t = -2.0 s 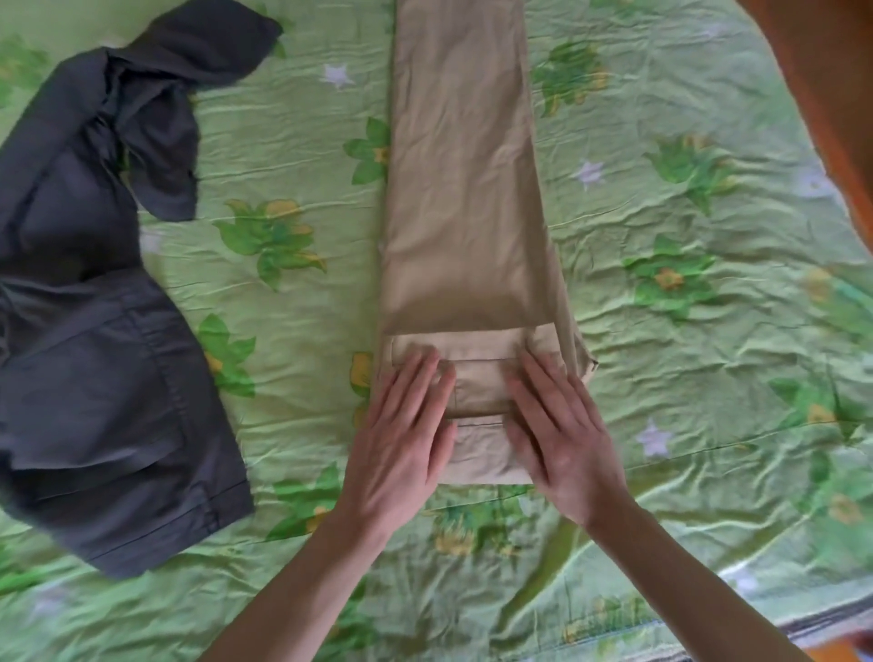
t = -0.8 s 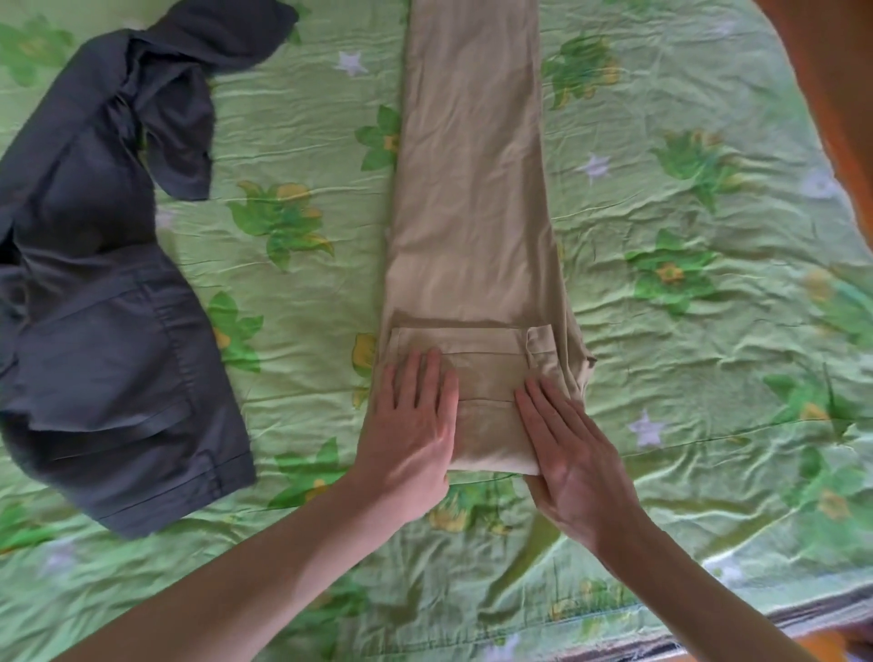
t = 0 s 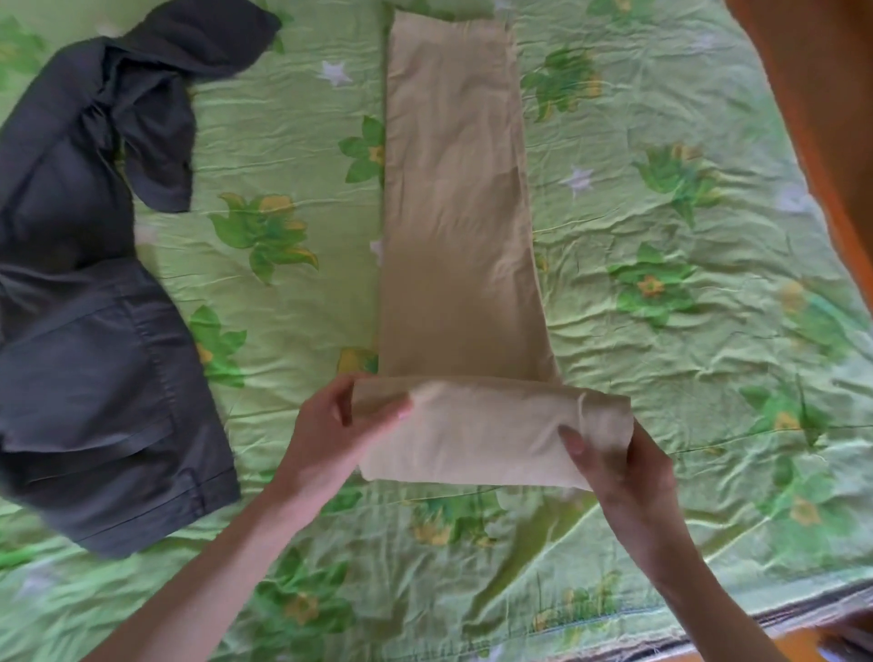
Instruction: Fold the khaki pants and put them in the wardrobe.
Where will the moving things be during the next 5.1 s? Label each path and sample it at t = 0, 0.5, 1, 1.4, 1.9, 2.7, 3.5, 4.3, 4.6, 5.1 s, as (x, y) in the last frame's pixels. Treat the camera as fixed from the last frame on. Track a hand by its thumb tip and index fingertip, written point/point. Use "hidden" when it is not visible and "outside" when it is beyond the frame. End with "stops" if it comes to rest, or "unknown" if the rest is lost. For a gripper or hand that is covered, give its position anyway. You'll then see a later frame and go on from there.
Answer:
khaki pants: (467, 307) (463, 293) (463, 285) (462, 277) (461, 281) (475, 346) (474, 322) (473, 326) (472, 324) (487, 376)
left hand: (416, 406)/(397, 392) (390, 378)/(390, 366) (425, 404)/(415, 356) (449, 455)/(415, 357) (420, 463)/(421, 362) (416, 418)/(405, 394) (441, 405)/(428, 354) (419, 482)/(437, 381) (428, 470)/(442, 376) (443, 460)/(454, 449)
right hand: (562, 437)/(581, 425) (543, 356)/(554, 365) (505, 408)/(524, 350) (501, 407)/(523, 347) (512, 478)/(505, 382) (580, 448)/(594, 430) (512, 403)/(538, 346) (499, 482)/(518, 387) (515, 496)/(522, 396) (571, 474)/(583, 419)

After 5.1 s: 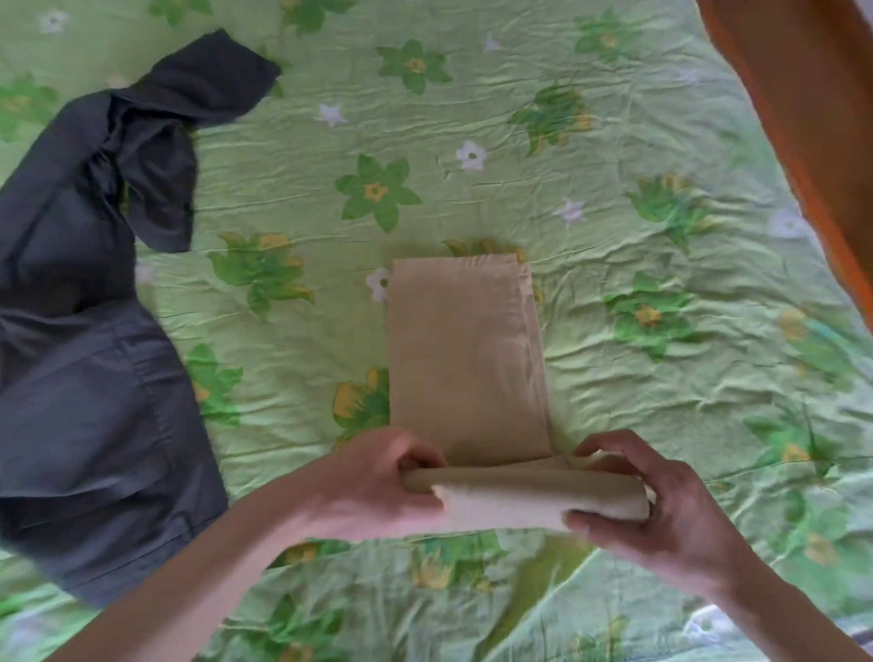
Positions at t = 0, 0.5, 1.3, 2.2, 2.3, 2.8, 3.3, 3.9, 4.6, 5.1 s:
khaki pants: (480, 416) (469, 386) (464, 377) (482, 444) (477, 460) (466, 410) (469, 407) (477, 415) (477, 411) (590, 443)
left hand: (436, 506)/(448, 493) (400, 365)/(378, 341) (448, 418)/(415, 350) (419, 465)/(435, 441) (418, 434)/(416, 414) (428, 395)/(406, 346) (450, 404)/(427, 352) (443, 393)/(403, 414) (436, 428)/(406, 391) (487, 551)/(377, 364)
right hand: (568, 522)/(579, 461) (551, 382)/(579, 341) (487, 417)/(506, 360) (557, 491)/(528, 434) (556, 472)/(533, 430) (484, 417)/(497, 365) (472, 415)/(494, 360) (508, 384)/(561, 379) (519, 430)/(561, 376) (786, 406)/outside

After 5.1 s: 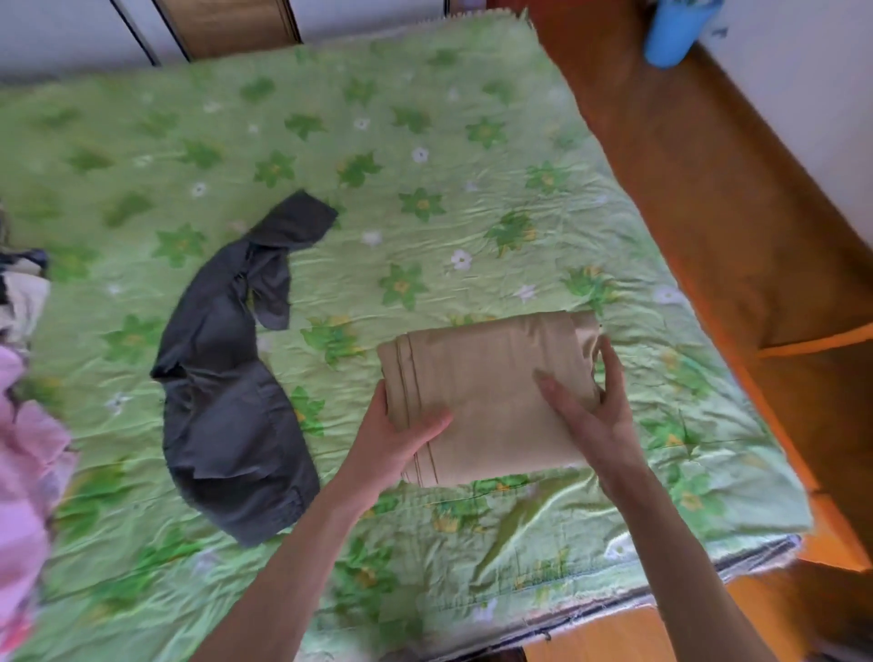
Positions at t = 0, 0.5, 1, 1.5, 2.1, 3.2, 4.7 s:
khaki pants: (491, 399) (679, 646) hidden hidden hidden outside outside
left hand: (455, 426)/(417, 378) (559, 569)/(513, 484) unknown
right hand: (539, 380)/(592, 338) outside unknown

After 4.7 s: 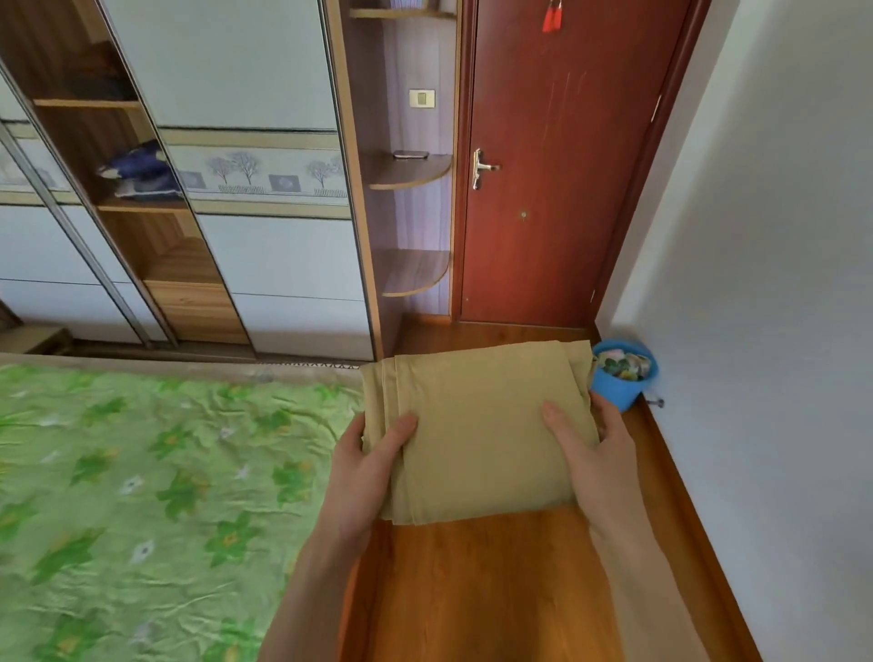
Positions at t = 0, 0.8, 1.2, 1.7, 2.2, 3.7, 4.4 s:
khaki pants: (477, 431) (464, 234) (429, 210) (371, 173) (312, 181) (175, 157) (109, 150)
left hand: (413, 415)/(402, 405) (429, 226)/(424, 229) (398, 202)/(394, 209) (345, 170)/(339, 179) (291, 180)/(284, 189) (150, 157)/(144, 161) (81, 147)/(72, 153)
right hand: (550, 403)/(581, 379) (500, 214)/(517, 209) (454, 190)/(468, 189) (390, 153)/(399, 152) (325, 163)/(328, 162) (184, 139)/(186, 143) (119, 135)/(123, 137)

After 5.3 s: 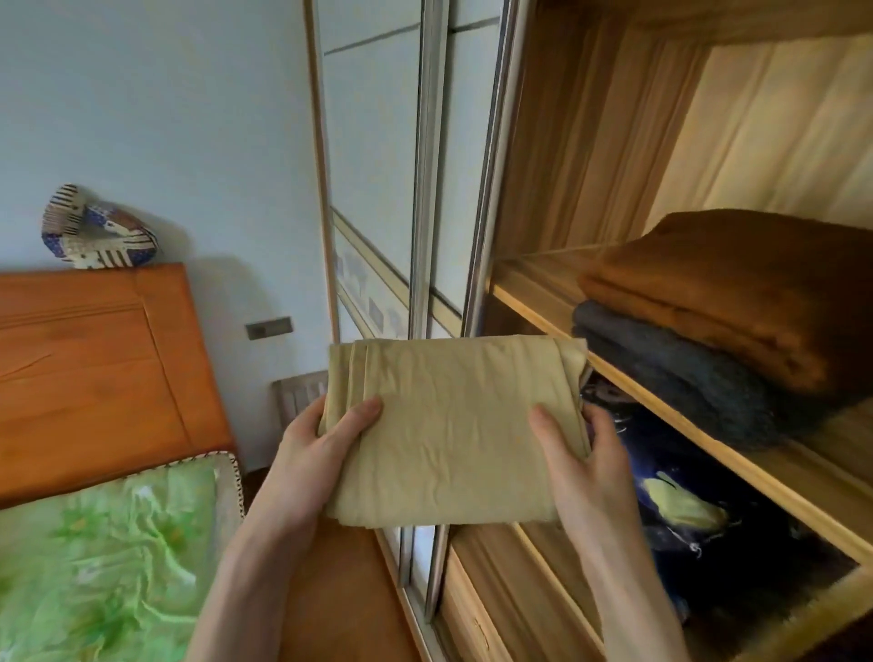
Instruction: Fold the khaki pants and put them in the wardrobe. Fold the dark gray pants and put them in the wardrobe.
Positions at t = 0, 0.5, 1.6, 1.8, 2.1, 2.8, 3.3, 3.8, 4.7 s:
khaki pants: (456, 430) (468, 303) (750, 179) (770, 191) (763, 219) (739, 209) (702, 203) hidden hidden
left hand: (380, 400)/(377, 399) (408, 267)/(420, 277) (703, 122)/(688, 164) (726, 137)/(698, 176) (714, 180)/(691, 153) (718, 197)/(737, 200) (753, 352)/(823, 331) unknown
right hand: (536, 406)/(556, 397) (544, 280)/(570, 275) outside outside outside (809, 211)/outside (809, 417)/outside unknown

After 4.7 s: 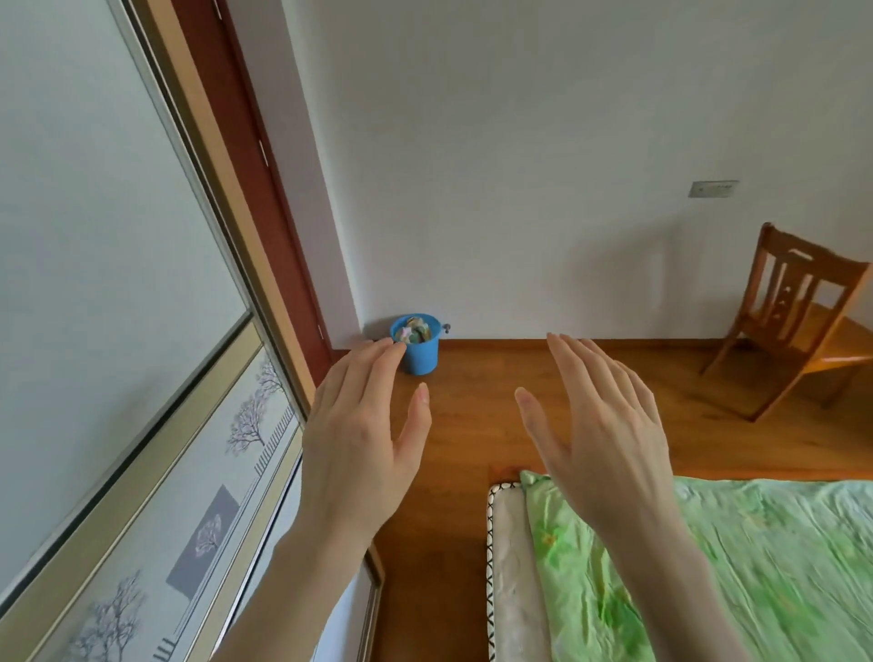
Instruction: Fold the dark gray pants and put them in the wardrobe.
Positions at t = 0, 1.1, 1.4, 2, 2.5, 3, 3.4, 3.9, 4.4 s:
left hand: (416, 385)/(399, 348) (496, 215)/(494, 204) (541, 192)/(542, 185) (630, 176)/(635, 169) (682, 158)/(692, 156) (795, 162)/(811, 164) outside outside outside
right hand: (529, 388)/(558, 340) (535, 226)/(562, 209) (581, 202)/(609, 193) (660, 181)/(692, 175) (702, 166)/(736, 161) (817, 174)/(856, 170) outside outside outside

